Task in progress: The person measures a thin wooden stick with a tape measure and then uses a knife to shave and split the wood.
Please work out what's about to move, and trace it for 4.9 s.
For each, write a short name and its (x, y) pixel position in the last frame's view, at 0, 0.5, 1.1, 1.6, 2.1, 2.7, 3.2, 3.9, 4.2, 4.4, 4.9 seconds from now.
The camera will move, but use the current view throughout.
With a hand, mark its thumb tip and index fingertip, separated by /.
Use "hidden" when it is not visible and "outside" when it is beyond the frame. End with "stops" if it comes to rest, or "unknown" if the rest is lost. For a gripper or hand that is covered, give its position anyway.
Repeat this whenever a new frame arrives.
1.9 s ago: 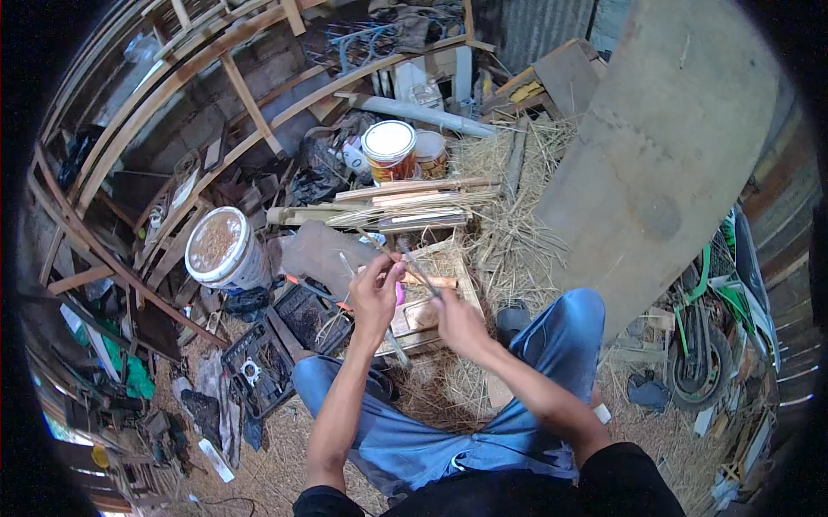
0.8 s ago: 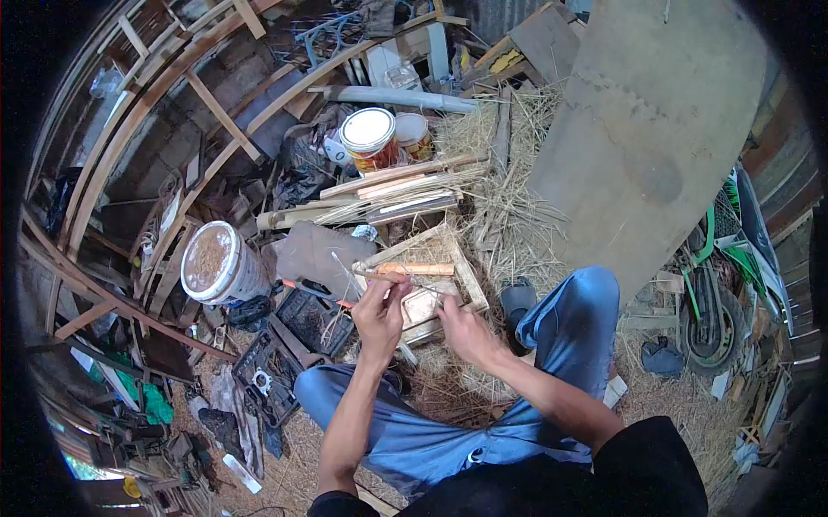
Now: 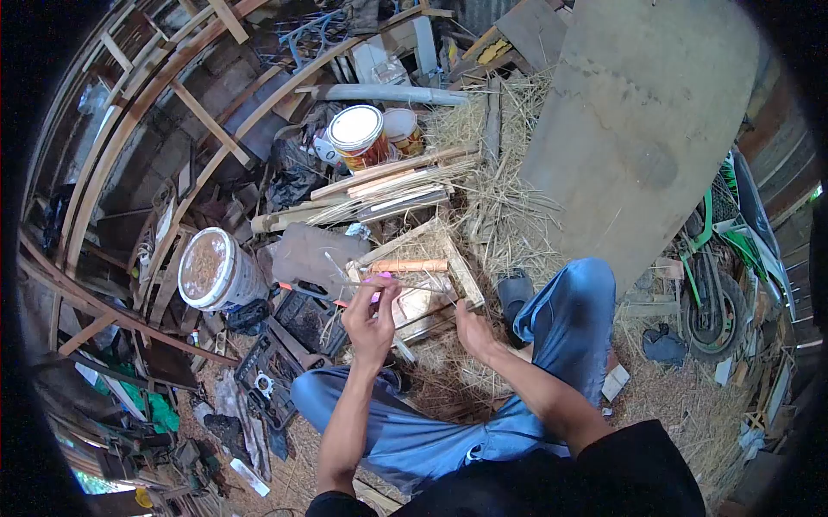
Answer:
knife with black handle: (453, 301) (446, 298) (447, 285) (436, 281) (435, 292) (454, 301) (432, 293) (427, 287) (426, 295) (447, 301) (433, 296)
thin wooden stick: (395, 287) (402, 289) (395, 271) (373, 276) (391, 287) (390, 281) (383, 289) (371, 281) (383, 283) stops
left hand: (388, 284)/(390, 279) (397, 288)/(397, 282) (399, 270)/(396, 264) (377, 275)/(377, 270) (386, 286)/(388, 281) (387, 280)/(390, 274) (383, 289)/(390, 283) (379, 281)/(377, 275) (385, 282)/(383, 278) stops
right hand: (461, 313)/(463, 305) (448, 309)/(455, 300) (456, 303)/(457, 296) (443, 295)/(448, 294) (449, 310)/(449, 304) (470, 314)/(470, 309) (437, 300)/(441, 298) (439, 305)/(440, 299) (428, 308)/(432, 303) (455, 311)/(459, 302) (440, 306)/(443, 303)

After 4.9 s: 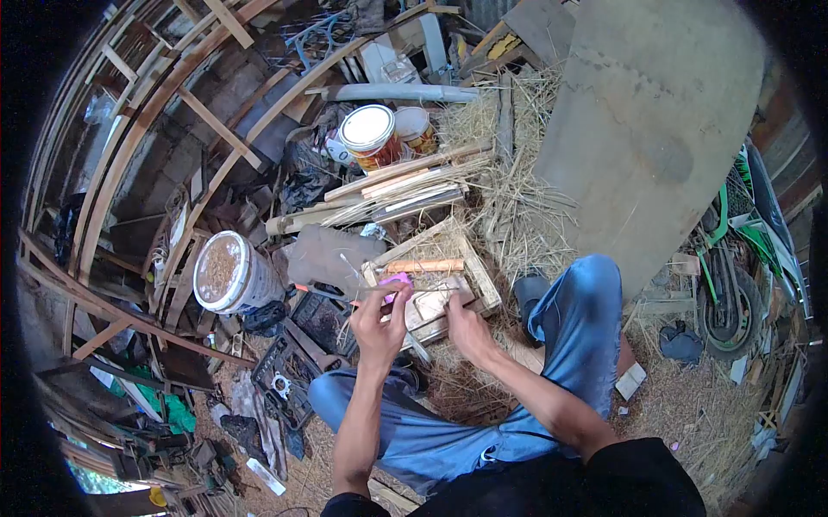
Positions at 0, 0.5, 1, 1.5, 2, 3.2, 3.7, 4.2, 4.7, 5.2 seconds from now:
knife with black handle: (449, 297) (453, 296) (444, 290) (453, 292) (459, 291) (467, 299) (422, 294) (437, 297) (432, 292) (465, 298)
thin wooden stick: (401, 288) (386, 289) (378, 282) (396, 287) (390, 289) (397, 288) (382, 286) (373, 290) (373, 285) (381, 290)
left hand: (403, 287)/(401, 282) (388, 288)/(385, 283) (385, 279)/(384, 276) (399, 285)/(398, 282) (395, 284)/(393, 281) (399, 281)/(396, 282) (385, 276)/(381, 279) (375, 282)/(374, 283) (380, 278)/(378, 279) (387, 281)/(385, 282)
right hand: (456, 307)/(459, 304) (460, 309)/(463, 305) (453, 308)/(457, 308) (463, 305)/(467, 294) (466, 305)/(469, 296) (480, 310)/(480, 305) (429, 303)/(430, 296) (444, 309)/(449, 304) (437, 304)/(441, 301) (476, 310)/(476, 307)

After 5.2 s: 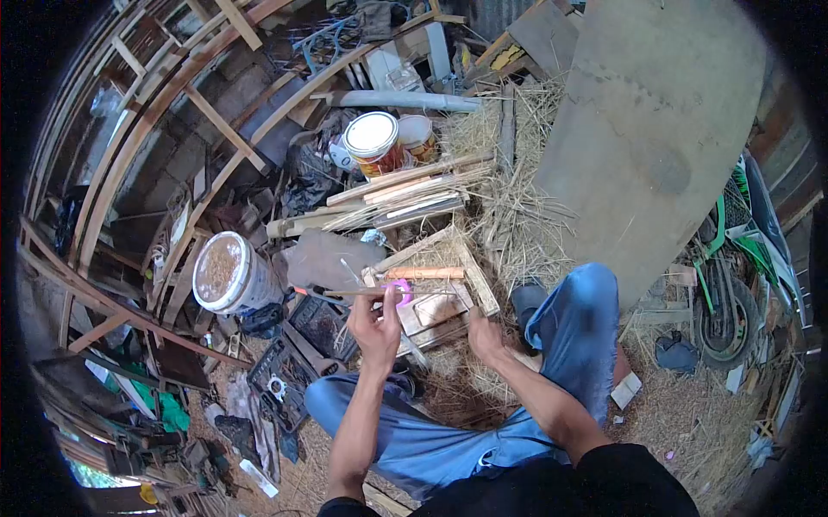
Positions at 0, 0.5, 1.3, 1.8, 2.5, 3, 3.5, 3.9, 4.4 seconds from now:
thin wooden stick: (383, 293) (375, 286) (370, 282) (367, 282) (379, 283) (388, 284) (389, 284) (379, 282) (373, 282)
right hand: (475, 317)/(475, 314) (453, 309)/(458, 306) (469, 313)/(471, 312) (462, 307)/(468, 306) (478, 313)/(482, 310) (471, 309)/(477, 308) (479, 315)/(480, 311) stops

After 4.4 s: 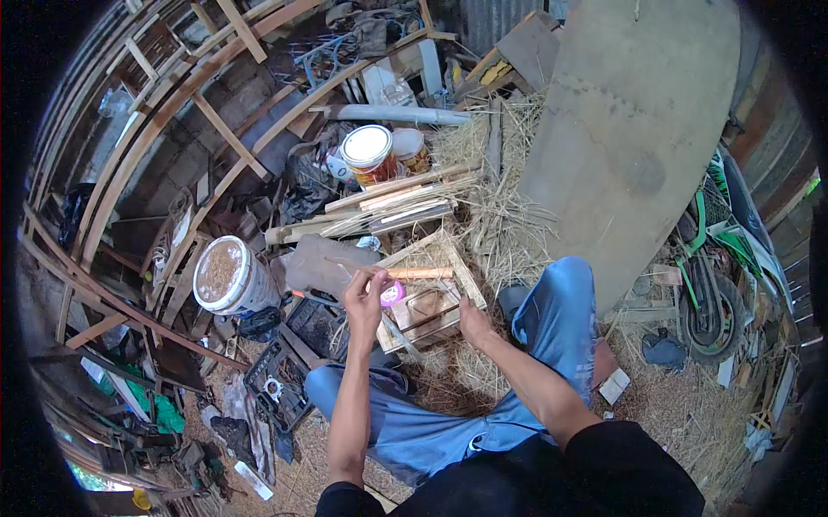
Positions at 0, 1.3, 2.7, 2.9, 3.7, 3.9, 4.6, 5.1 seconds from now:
knife with black handle: (455, 291) (449, 246) (377, 216) (392, 234) (397, 190) (394, 190) (475, 167) (406, 253)
thin wooden stick: (370, 271) (321, 259) (359, 290) (341, 306) (341, 239) (344, 288) (393, 188) (417, 184)
left hand: (381, 271)/(386, 273) (319, 253)/(328, 255) (378, 264)/(382, 263) (372, 256)/(371, 251) (349, 233)/(353, 230) (371, 242)/(373, 236) (371, 259)/(376, 254) (405, 261)/(415, 264)
right hand: (465, 308)/(466, 303) (448, 260)/(455, 260) (385, 248)/(396, 258) (385, 237)/(391, 235) (387, 211)/(386, 209) (380, 222)/(375, 216) (460, 160)/(463, 155) (428, 235)/(432, 239)

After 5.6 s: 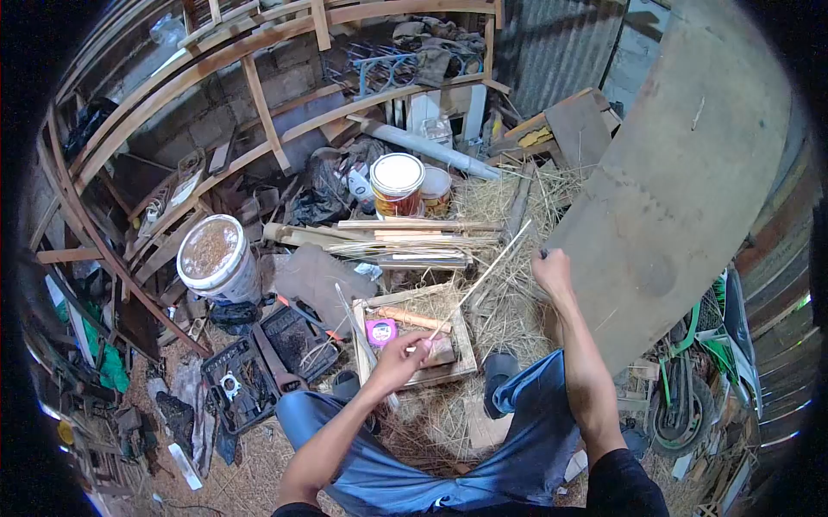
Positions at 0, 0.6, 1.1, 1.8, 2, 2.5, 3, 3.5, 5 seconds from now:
knife with black handle: (542, 252) (421, 313) (433, 288) (446, 288) (405, 310) (490, 254) (456, 270) (417, 302) (412, 306)
thin wooden stick: (480, 280) (464, 248) (459, 240) (439, 244) (438, 248) (462, 282) (417, 250) (443, 243) (441, 252)
left hand: (428, 339)/(437, 333) (432, 316)/(433, 327) (442, 301)/(445, 299) (414, 309)/(423, 311) (416, 313)/(424, 316) (434, 331)/(441, 337) (394, 315)/(407, 323) (419, 311)/(425, 317) (411, 323)/(420, 330)
right hand: (537, 249)/(542, 257) (445, 310)/(450, 309) (467, 278)/(467, 281) (447, 287)/(449, 286) (434, 301)/(438, 305) (503, 259)/(506, 258) (464, 270)/(466, 270) (449, 289)/(452, 291) (445, 300)/(445, 300)

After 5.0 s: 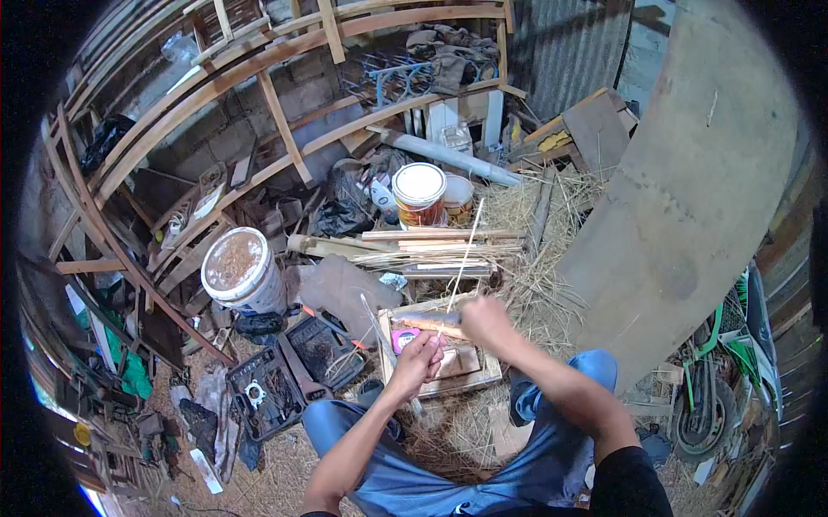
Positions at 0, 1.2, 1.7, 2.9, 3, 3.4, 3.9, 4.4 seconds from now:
knife with black handle: (437, 317) (448, 305) (543, 253) (464, 274) (512, 249) (431, 323) (474, 291) (512, 251)
thin wooden stick: (464, 262) (478, 270) (462, 279) (431, 344) (443, 346) (431, 339) (427, 335) (436, 349)
left hand: (436, 334)/(444, 341) (434, 337)/(437, 339) (422, 346)/(424, 343) (437, 333)/(448, 330) (442, 344)/(453, 341) (433, 334)/(443, 328) (432, 334)/(437, 326) (437, 345)/(443, 341)
right hand: (470, 310)/(469, 310) (487, 298)/(489, 297) (551, 242)/(556, 248) (493, 269)/(495, 273) (520, 253)/(523, 253) (463, 316)/(465, 316) (483, 291)/(483, 290) (519, 257)/(522, 258)

